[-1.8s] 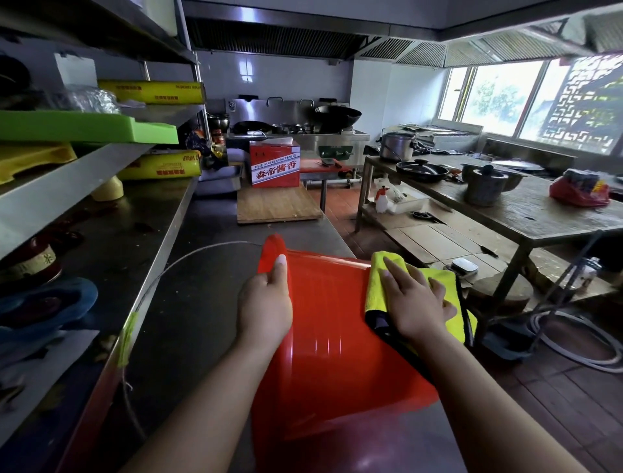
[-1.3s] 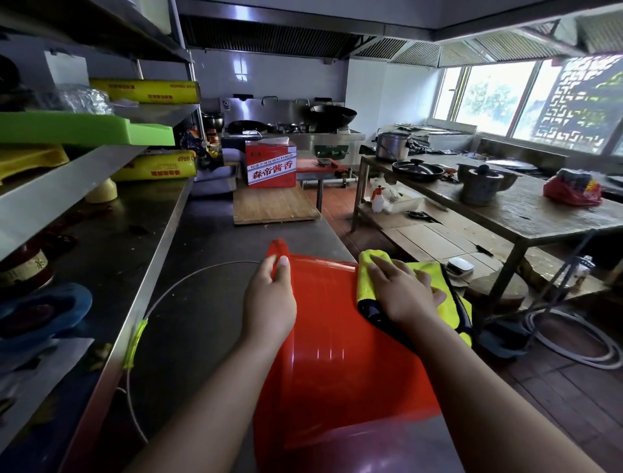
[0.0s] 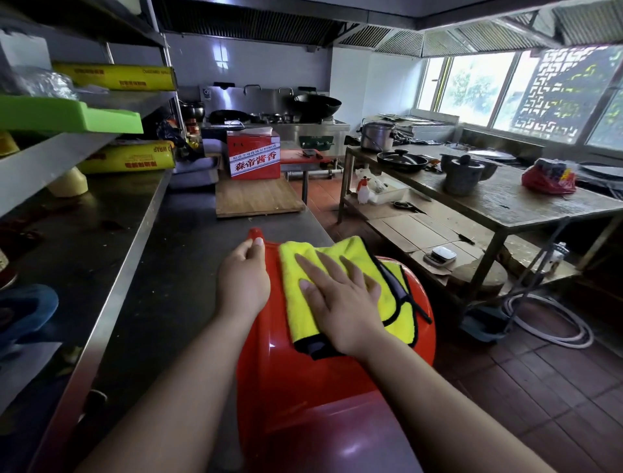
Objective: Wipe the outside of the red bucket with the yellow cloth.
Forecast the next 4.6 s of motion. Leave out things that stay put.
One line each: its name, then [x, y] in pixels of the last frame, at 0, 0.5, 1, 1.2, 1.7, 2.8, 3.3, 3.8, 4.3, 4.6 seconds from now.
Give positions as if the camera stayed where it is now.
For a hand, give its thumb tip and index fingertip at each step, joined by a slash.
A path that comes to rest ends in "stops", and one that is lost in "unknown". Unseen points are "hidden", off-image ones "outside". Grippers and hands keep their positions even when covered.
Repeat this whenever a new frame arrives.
red plastic bucket: [326, 336] [327, 323] [320, 333] [323, 334] [315, 326] [313, 322] [319, 323] [312, 317] [313, 321] [316, 323]
yellow cloth with black trim: [346, 295] [405, 294] [389, 289] [327, 291] [382, 286] [387, 287] [320, 294] [385, 285] [348, 295] [386, 296]
left hand: [255, 235]/[254, 237] [263, 262]/[268, 278] [253, 244]/[259, 290] [242, 238]/[254, 266] [241, 233]/[252, 270] [254, 270]/[263, 295] [246, 244]/[262, 274] [251, 238]/[253, 278] [260, 245]/[260, 281] [263, 262]/[267, 284]
right hand: [305, 280]/[300, 251] [382, 267]/[382, 252] [357, 259]/[355, 246] [279, 266]/[272, 243] [356, 262]/[351, 246] [366, 262]/[365, 247] [265, 283]/[256, 255] [362, 268]/[362, 250] [312, 283]/[308, 257] [360, 277]/[360, 258]

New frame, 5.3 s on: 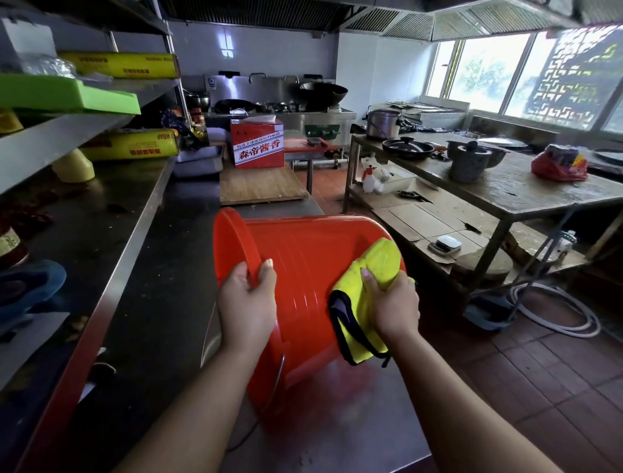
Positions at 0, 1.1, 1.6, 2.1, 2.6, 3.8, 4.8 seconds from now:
red plastic bucket: [307, 293] [342, 273] [321, 271] [283, 276] [266, 306] [243, 337] [267, 308]
yellow cloth with black trim: [365, 300] [353, 300] [330, 298] [297, 309] [307, 339] [312, 277] [293, 226]
left hand: [265, 260]/[272, 272] [257, 274]/[242, 257] [268, 305]/[247, 294] [247, 378]/[239, 376] [249, 444]/[258, 438] [220, 263]/[213, 243] [228, 254]/[192, 229]
right hand: [364, 267]/[385, 280] [338, 279]/[362, 264] [310, 277]/[335, 258] [274, 292]/[298, 266] [311, 334]/[314, 298] [315, 273]/[323, 231] [281, 213]/[288, 212]

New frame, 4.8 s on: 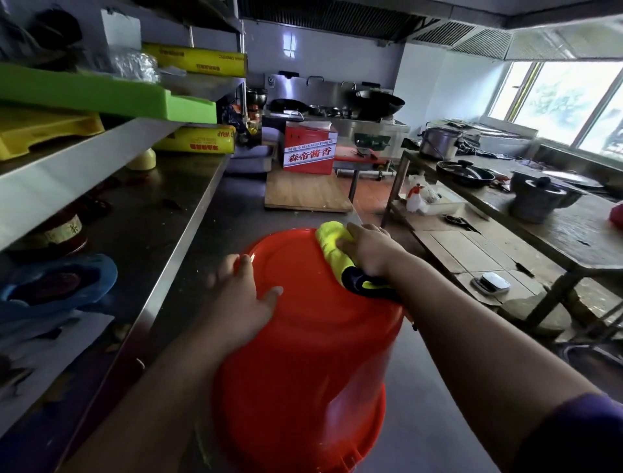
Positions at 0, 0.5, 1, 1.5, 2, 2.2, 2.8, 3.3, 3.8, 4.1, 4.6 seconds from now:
red plastic bucket: [310, 346] [304, 341] [307, 354] [302, 366] [303, 359] [306, 355] [306, 355] [307, 355] [309, 362] [311, 364] [320, 379]
yellow cloth with black trim: [349, 257] [323, 244] [290, 253] [310, 297] [365, 305] [368, 280] [320, 276] [350, 290] [362, 333] [430, 423] outside
left hand: [279, 282]/[245, 246] [249, 267]/[241, 251] [232, 272]/[220, 252] [248, 266]/[251, 254] [256, 275]/[247, 249] [256, 273]/[248, 248] [247, 269]/[250, 251] [245, 272]/[248, 258] [250, 271]/[251, 265] [261, 306]/[249, 283] [396, 453]/[404, 455]
right hand: [339, 242]/[345, 240] [303, 233]/[329, 215] [253, 249]/[252, 232] [282, 302]/[273, 292] [354, 293]/[356, 265] [359, 264]/[360, 249] [278, 273]/[278, 250] [302, 286]/[326, 252] [322, 319]/[330, 295] [390, 359]/[403, 309] [470, 454]/[481, 442]

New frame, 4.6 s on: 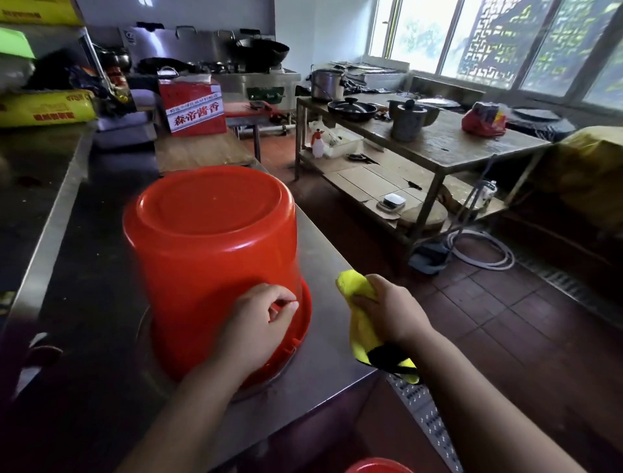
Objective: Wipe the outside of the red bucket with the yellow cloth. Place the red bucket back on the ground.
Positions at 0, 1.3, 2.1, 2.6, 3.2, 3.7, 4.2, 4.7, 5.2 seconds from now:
red plastic bucket: [222, 273] [215, 270] [191, 222] [202, 185] [218, 190] [196, 218] [210, 219] [239, 230] [211, 218]
yellow cloth with black trim: [375, 327] [349, 327] stops
left hand: [294, 304]/[298, 303] [203, 304]/[138, 274] [174, 231]/[117, 187] [210, 204]/[166, 158] [187, 192]/[164, 165] [181, 191]/[147, 129] [196, 215]/[176, 173] [174, 235]/[152, 228] [109, 232]/[92, 226]
right hand: [349, 290]/[359, 284] [255, 308]/[293, 235] [233, 228]/[268, 174] [223, 190]/[237, 154] [260, 200]/[249, 177] [261, 137]/[256, 96] [315, 180]/[312, 170] [328, 211]/[330, 198] [335, 197]/[349, 174]

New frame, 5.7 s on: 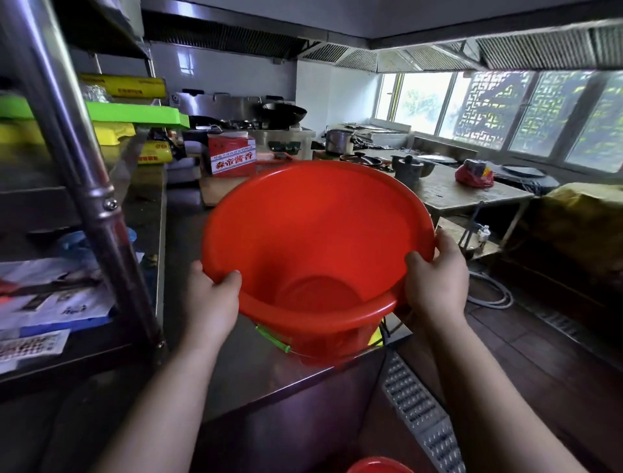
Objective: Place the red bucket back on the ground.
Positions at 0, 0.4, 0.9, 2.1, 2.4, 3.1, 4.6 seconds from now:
red plastic bucket: [318, 258] [343, 324] outside outside outside outside outside
red plastic bucket: [380, 466] [380, 466] [380, 466] [380, 466] [380, 466] [380, 466] outside
left hand: [233, 270]/[227, 263] [241, 334]/[234, 330] outside outside outside outside outside
right hand: [410, 251]/[425, 227] [452, 321]/[464, 293] [481, 429]/[478, 412] outside outside outside outside

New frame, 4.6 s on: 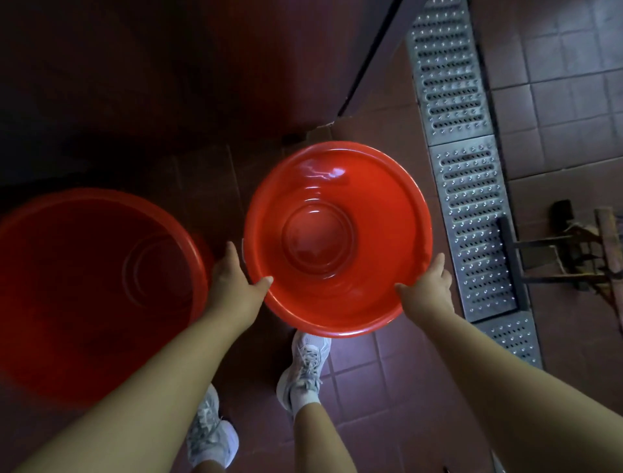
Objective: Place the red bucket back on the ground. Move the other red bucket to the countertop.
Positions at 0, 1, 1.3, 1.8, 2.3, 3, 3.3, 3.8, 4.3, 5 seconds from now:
red plastic bucket: [338, 239] [363, 295] [420, 390] hidden hidden hidden hidden hidden hidden hidden
left hand: [271, 278]/[228, 241] [282, 350]/[243, 298] outside/[143, 431] unknown
right hand: [398, 285]/[443, 254] [490, 352]/[487, 333] outside unknown

